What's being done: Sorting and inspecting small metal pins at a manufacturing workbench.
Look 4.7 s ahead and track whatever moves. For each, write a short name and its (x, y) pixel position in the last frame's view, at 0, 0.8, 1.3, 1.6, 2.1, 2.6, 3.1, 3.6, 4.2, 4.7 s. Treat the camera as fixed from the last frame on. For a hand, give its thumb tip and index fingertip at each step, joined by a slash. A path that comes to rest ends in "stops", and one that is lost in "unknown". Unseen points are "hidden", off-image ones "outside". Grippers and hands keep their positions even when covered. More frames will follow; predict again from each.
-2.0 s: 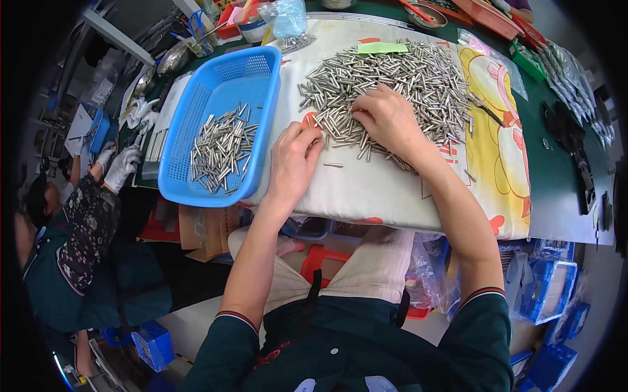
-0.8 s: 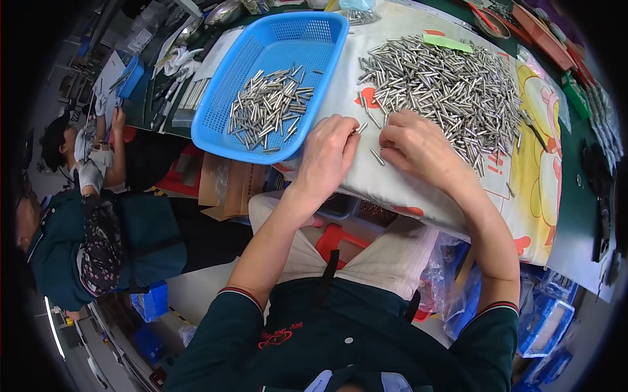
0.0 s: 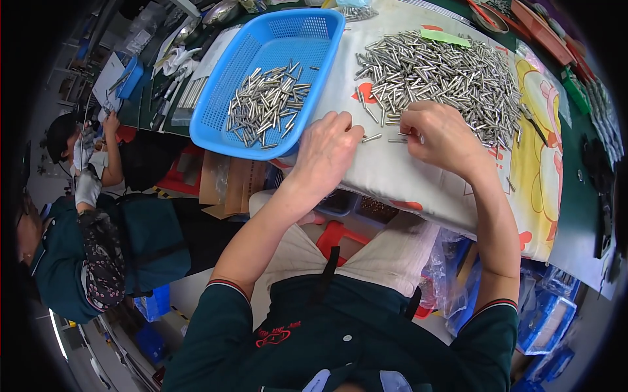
small bunch of metal pins: (370, 138) (379, 142) (384, 114) (380, 113) (382, 115) (182, 110) (141, 153) (174, 99) (366, 99) (372, 81)
left hand: (350, 140)/(354, 135) (361, 145)/(372, 137) (375, 110)/(387, 114) (377, 116)/(387, 115) (378, 118)/(389, 118) (182, 122)/(195, 98) (141, 156)/(143, 145) (169, 114)/(181, 93) (355, 98)/(372, 94) (368, 88)/(379, 88)
right hand: (414, 138)/(411, 133) (398, 138)/(399, 137) (399, 111)/(400, 116) (397, 112)/(397, 117) (398, 110)/(402, 119) (417, 99)/(418, 106) (422, 88)/(424, 96) (423, 80)/(425, 92) (417, 46)/(412, 53) (383, 67)/(376, 78)

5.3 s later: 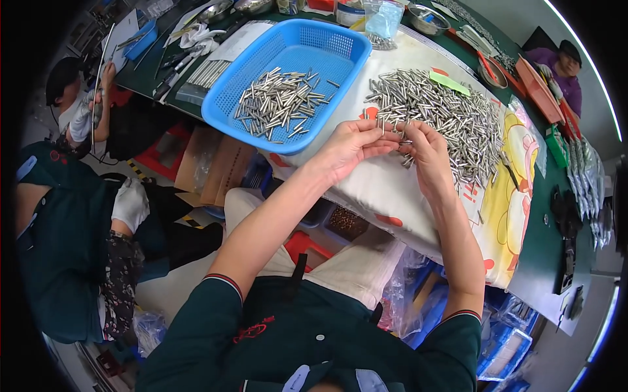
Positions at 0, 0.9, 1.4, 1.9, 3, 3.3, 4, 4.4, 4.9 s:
small bunch of metal pins: (391, 127) (391, 130) (391, 129) (387, 131) (399, 137) (400, 130) (399, 133) (403, 137) (406, 135)
left hand: (378, 128)/(387, 129) (385, 137)/(391, 129) (384, 136)/(393, 132) (379, 135)/(384, 126) (391, 145)/(400, 137) (394, 139)/(403, 137) (395, 143)/(402, 143) (399, 142)/(401, 148) (401, 143)/(404, 145)
right hand: (404, 125)/(397, 130) (392, 134)/(393, 134) (392, 135)/(393, 135) (387, 140)/(390, 134) (399, 145)/(399, 137) (401, 140)/(398, 129) (402, 139)/(399, 130) (403, 133)/(411, 138) (402, 134)/(413, 145)

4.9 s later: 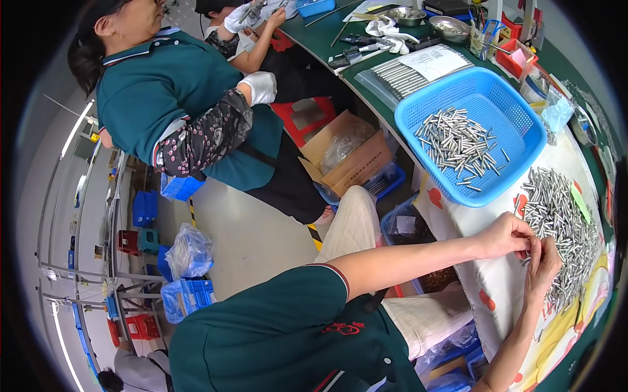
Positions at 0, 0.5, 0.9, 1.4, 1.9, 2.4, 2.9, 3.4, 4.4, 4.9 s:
small bunch of metal pins: (537, 240) (528, 246) (547, 251) (539, 252) (538, 251) (534, 255) (509, 239) (502, 243) (500, 243) hidden
dark pointed blade tool: (581, 308) (581, 308) (581, 308) (581, 308) (581, 308) (581, 308) (581, 308) (582, 304) (552, 275) (544, 270)
left hand: (531, 246)/(531, 249) (525, 262)/(523, 267) (527, 254)/(541, 230) (535, 252)/(544, 249) (535, 252)/(543, 250) (529, 257)/(540, 258) (506, 240)/(513, 237) (496, 244)/(502, 240) (494, 243)/(501, 239) unknown
right hand: (534, 238)/(535, 253) (529, 243)/(535, 263) (556, 229)/(543, 251) (536, 233)/(534, 258) (533, 233)/(533, 255) (529, 233)/(530, 252) (571, 255)/(566, 259) (582, 305)/(585, 301) (570, 243)/(546, 266) (566, 242)/(540, 263)

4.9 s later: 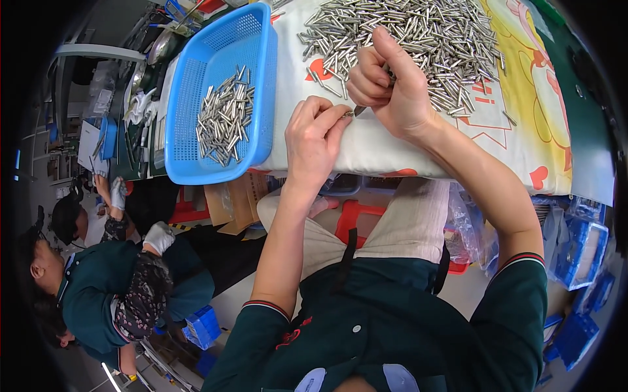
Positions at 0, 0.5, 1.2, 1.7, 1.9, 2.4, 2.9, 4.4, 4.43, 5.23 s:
right hand: (378, 27)/(388, 82) (375, 27)/(386, 81) (365, 41)/(383, 87) (342, 60)/(369, 94) (347, 55)/(372, 88) (376, 41)/(395, 78) (365, 51)/(389, 88) (360, 43)/(382, 82) stops

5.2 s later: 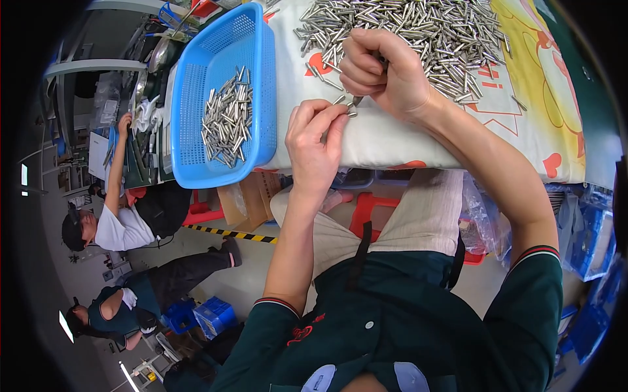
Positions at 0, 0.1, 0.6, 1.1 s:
right hand: (351, 30)/(382, 68) (352, 30)/(382, 67) (347, 29)/(382, 62) (339, 35)/(373, 72)

